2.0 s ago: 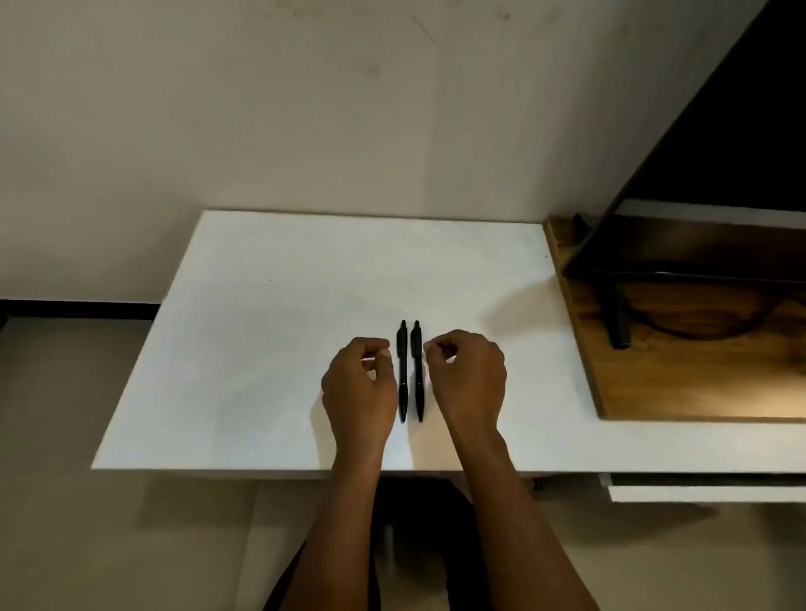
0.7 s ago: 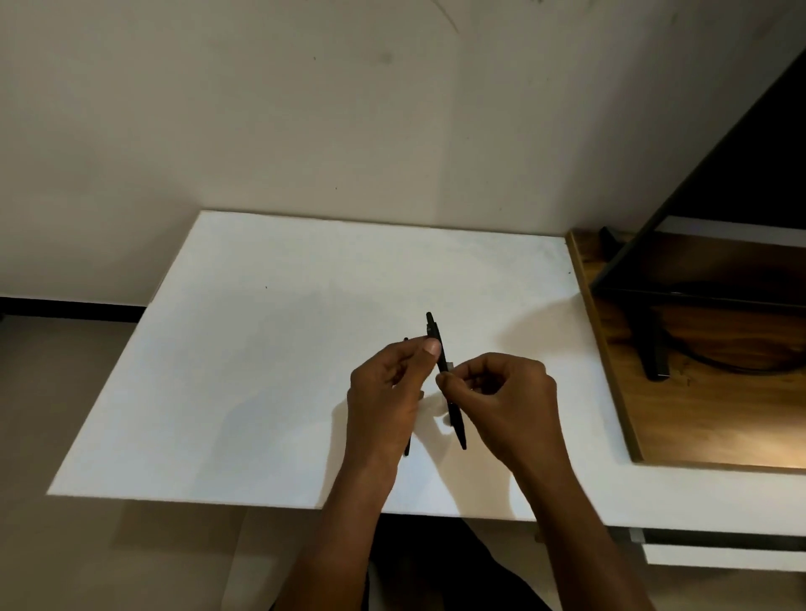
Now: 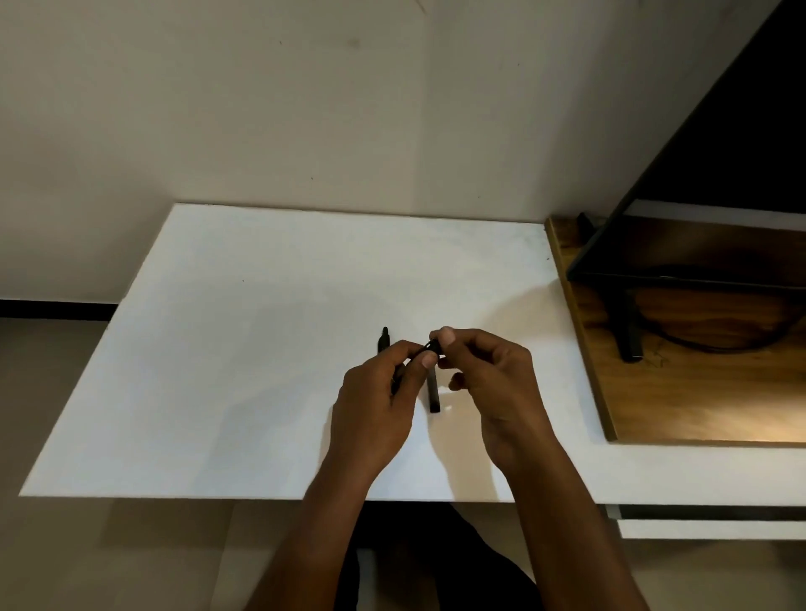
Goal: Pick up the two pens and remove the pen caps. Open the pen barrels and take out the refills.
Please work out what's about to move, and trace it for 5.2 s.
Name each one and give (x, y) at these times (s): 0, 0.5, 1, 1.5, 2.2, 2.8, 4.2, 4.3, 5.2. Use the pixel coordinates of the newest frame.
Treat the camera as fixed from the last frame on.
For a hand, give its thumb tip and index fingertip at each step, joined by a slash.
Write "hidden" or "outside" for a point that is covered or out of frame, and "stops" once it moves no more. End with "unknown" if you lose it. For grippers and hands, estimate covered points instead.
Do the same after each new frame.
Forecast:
black mechanical pencil: (403, 370) (398, 371) (396, 374) (402, 385) (397, 379) (383, 365) (382, 364) (382, 362) (374, 377)
gray lead refill case: (433, 389) (433, 389) (433, 389) (433, 389) (433, 389) (433, 389) (433, 389) (433, 389) (447, 363)
small black pencil cap: (436, 343) (501, 340) hidden hidden (462, 392) (450, 407) hidden hidden hidden
tiny white eraser: hidden (433, 337) (431, 342) (445, 363) (475, 380) hidden hidden hidden hidden
left hand: (429, 349)/(435, 354) (419, 348)/(437, 357) (421, 355)/(426, 361) (433, 367)/(432, 363) (418, 361)/(428, 365) (398, 348)/(407, 349) (394, 347)/(404, 348) (393, 347)/(402, 349) (407, 368)/(410, 343)
right hand: (444, 332)/(434, 335) (511, 335)/(500, 334) (467, 360)/(479, 359) (449, 357)/(444, 356) (483, 380)/(482, 384) (449, 415)/(462, 399) (475, 356)/(482, 357) (444, 367)/(456, 378) (462, 362)/(457, 359)

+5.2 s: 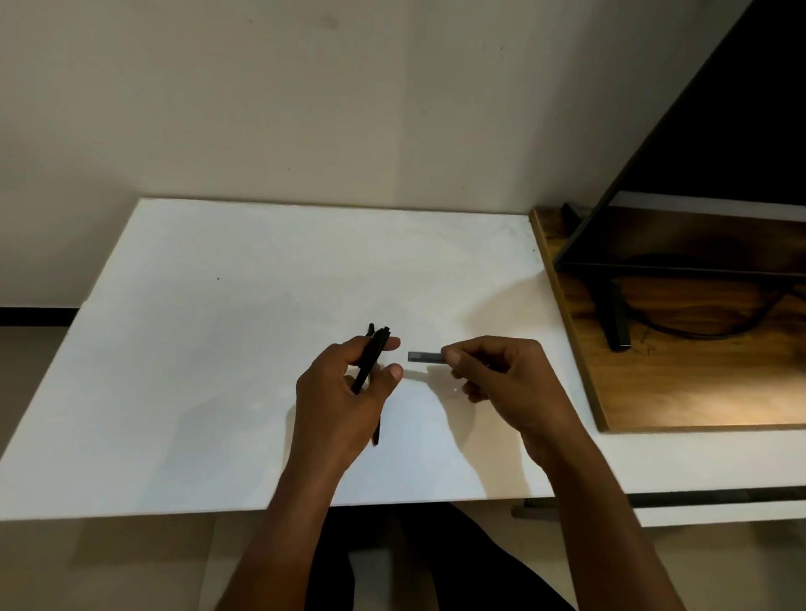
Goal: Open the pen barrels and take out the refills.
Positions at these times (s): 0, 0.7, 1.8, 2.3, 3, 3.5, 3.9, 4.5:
black mechanical pencil: (361, 375) (373, 382) (361, 375) (355, 364) (353, 362) (350, 362) (350, 388) (356, 402)
gray lead refill case: (438, 358) (421, 366) (409, 363) (401, 357) (397, 351) (394, 348) (389, 348) (382, 346)
small square case lid: hidden hidden hidden hidden hidden hidden (421, 350) (426, 368)
left hand: (396, 364)/(398, 339) (414, 367)/(417, 377) (400, 358)/(397, 361) (393, 342)/(391, 346) (388, 334)/(389, 341) (387, 334)/(387, 341) (396, 348)/(398, 356) (392, 349)/(395, 347)
right hand: (452, 356)/(447, 354) (433, 356)/(427, 356) (426, 353)/(421, 348) (416, 373)/(408, 358) (413, 367)/(404, 354) (415, 367)/(404, 353) (430, 351)/(428, 338) (441, 326)/(429, 312)

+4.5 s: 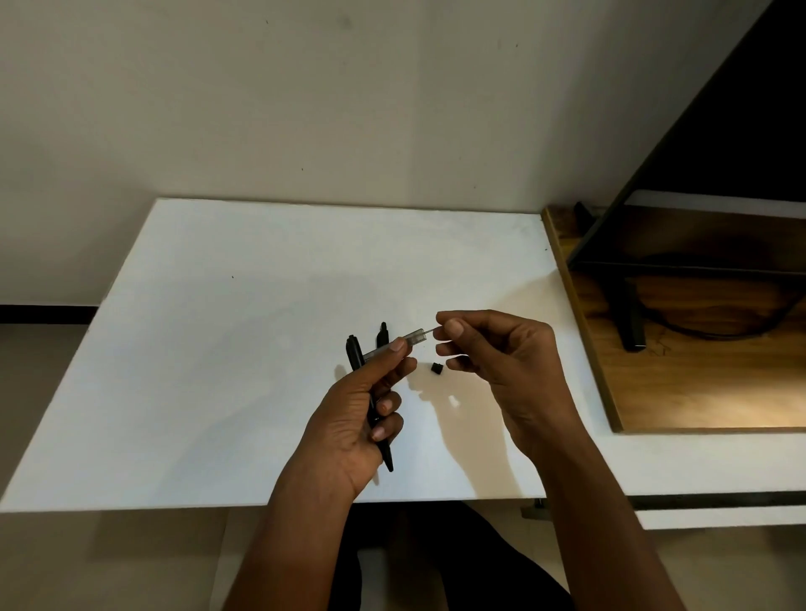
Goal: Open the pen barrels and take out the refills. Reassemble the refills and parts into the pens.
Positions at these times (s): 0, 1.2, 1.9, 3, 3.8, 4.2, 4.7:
black mechanical pencil: (369, 402) (365, 403) (360, 400) (396, 378) (395, 377) (393, 377) (391, 370)
gray lead refill case: (395, 346) (392, 347) (461, 385) (453, 405) stops
thin pencil lead: (431, 330) hidden hidden (450, 336) (453, 337) (450, 337) hidden
left hand: (405, 350)/(408, 347) (398, 350)/(404, 349) (400, 353)/(400, 364) (412, 347)/(434, 351) stops
right hand: (454, 326)/(442, 313) (456, 337)/(447, 326) (492, 378)/(490, 383) (478, 315)/(478, 306) (482, 316)/(482, 308) (480, 316)/(479, 308) (439, 332)/(433, 328)

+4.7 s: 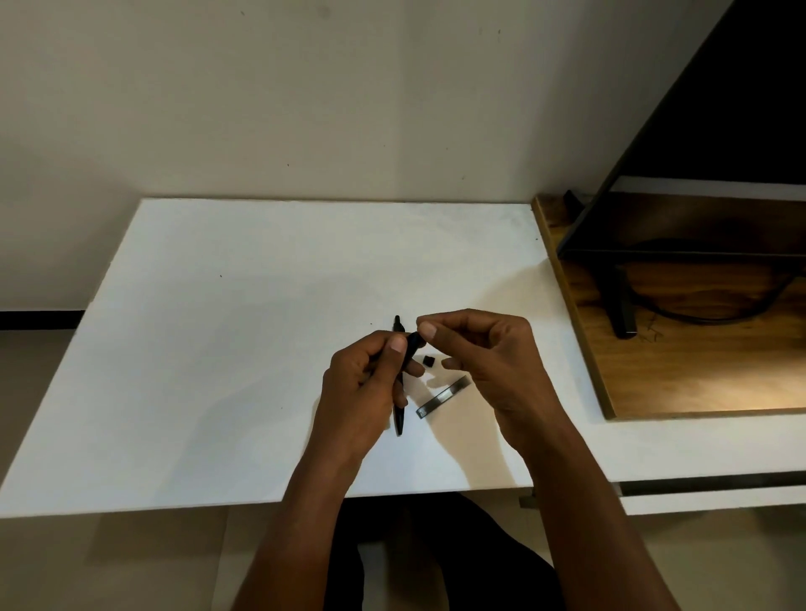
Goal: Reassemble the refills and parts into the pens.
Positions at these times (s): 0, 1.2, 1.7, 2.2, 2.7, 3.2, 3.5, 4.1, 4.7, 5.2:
black mechanical pencil: (382, 364) (390, 356) (390, 358) (388, 366) (387, 368) (388, 374) (398, 358) (392, 357) (397, 361) (392, 366)
small black pencil cap: (472, 359) (472, 359) (472, 359) (472, 359) (472, 359) (472, 359) (472, 359) (455, 372) (456, 354) (441, 323)
tiny white eraser: hidden (467, 359) (463, 314) (428, 334) (427, 338) (424, 329) (422, 324) (421, 325) (420, 326) (431, 334)
left hand: (396, 332)/(424, 337) (399, 338)/(414, 331) (401, 342)/(415, 333) (407, 345)/(417, 334) (406, 351)/(420, 339) (408, 352)/(422, 346) (406, 344)/(420, 322) (389, 348)/(412, 316) (406, 348)/(411, 335) (407, 350)/(420, 339)
right hand: (428, 325)/(423, 321) (480, 359)/(468, 354) (470, 314)/(462, 311) (438, 328)/(429, 324) (436, 332)/(428, 331) (439, 336)/(429, 332) (478, 332)/(475, 320) (445, 372)/(458, 363) (449, 362)/(450, 351) (451, 336)/(449, 312)

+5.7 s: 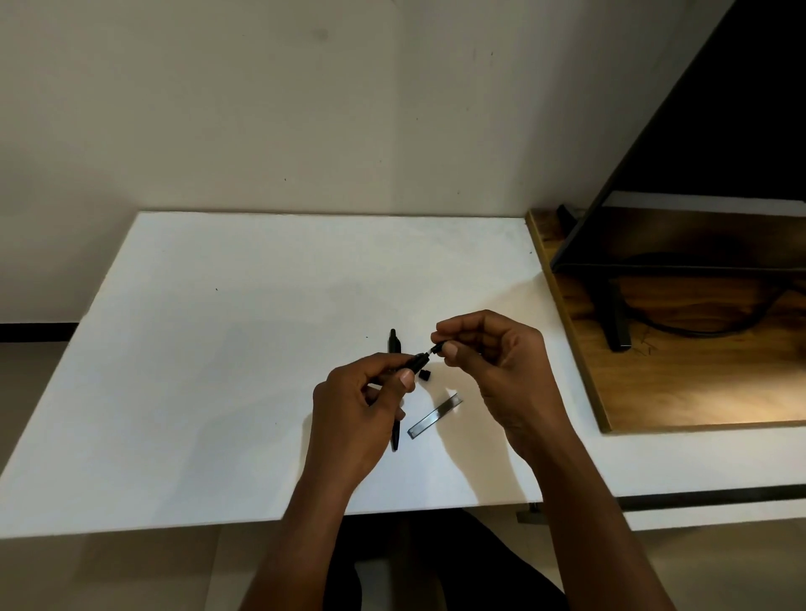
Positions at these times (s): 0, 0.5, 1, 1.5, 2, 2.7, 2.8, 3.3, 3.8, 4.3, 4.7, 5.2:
black mechanical pencil: (388, 382) (392, 381) (406, 375) (482, 372) (523, 376) (524, 375) (524, 376) (523, 375) (524, 376) (523, 375) (497, 366) (463, 379)
black mechanical pencil: (394, 406) (394, 406) (394, 406) (394, 406) (394, 406) (394, 406) (394, 406) (394, 406) (394, 406) (394, 406) (394, 406) (392, 387)
small black pencil cap: (437, 348) (437, 350) (441, 332) (538, 313) (592, 351) (599, 349) (600, 349) (598, 350) (597, 351) (591, 348) (551, 341) (447, 318)
left hand: (406, 369)/(419, 354) (410, 366)/(425, 354) (413, 358)/(417, 358) (415, 365)/(426, 376) (444, 405)/(457, 399) (449, 398)/(458, 397) (447, 397)/(457, 395) (446, 400)/(458, 398) (451, 400)/(459, 398) (436, 386)/(451, 391) (377, 364)/(374, 378) (400, 376)/(382, 381)
right hand: (449, 348)/(441, 329) (443, 351)/(442, 330) (447, 328)/(440, 306) (543, 298)/(507, 317) (569, 333)/(571, 354) (569, 326)/(572, 342) (571, 326)/(571, 338) (572, 327)/(572, 342) (570, 331)/(571, 344) (575, 325)/(569, 342) (506, 336)/(508, 311) (456, 327)/(440, 349)

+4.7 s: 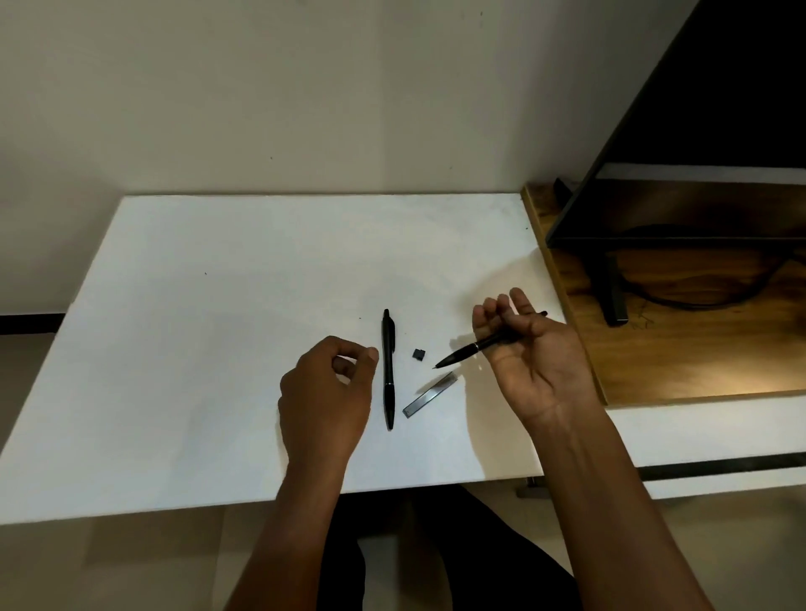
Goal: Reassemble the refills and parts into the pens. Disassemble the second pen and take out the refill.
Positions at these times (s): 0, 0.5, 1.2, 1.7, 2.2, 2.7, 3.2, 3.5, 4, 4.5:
black mechanical pencil: (489, 341) (455, 355) (379, 346) (363, 364) (364, 316) stops
black mechanical pencil: (389, 369) (385, 362) (333, 345) (334, 344) (376, 340) (359, 348) (355, 347) (355, 349) (355, 349) (363, 356)
small black pencil cap: (543, 315) (438, 295) (367, 309) stops
small black pencil cap: (387, 312) (384, 310) (328, 293) (340, 279) (402, 303) (397, 325) (451, 316) (435, 336) hidden hidden
tiny white eraser: hidden hidden hidden hidden hidden hidden (385, 315) (383, 316) (388, 319) (422, 310)
left hand: (369, 344)/(367, 357) (393, 355)/(375, 361) (334, 333)/(332, 333) (334, 344)/(341, 330) (380, 334)/(393, 341) (382, 334)/(388, 332) (375, 326)/(384, 325) (375, 329)/(381, 327) (379, 333)/(382, 329) (389, 341)/(395, 338)
right hand: (498, 312)/(501, 286) (448, 304)/(432, 327) (375, 328)/(389, 355) (364, 317)/(391, 341) (403, 297)/(397, 306) (402, 314)/(398, 317) (445, 316)/(456, 310) (435, 338)/(435, 333) (400, 315)/(397, 316) (427, 312)/(420, 315)

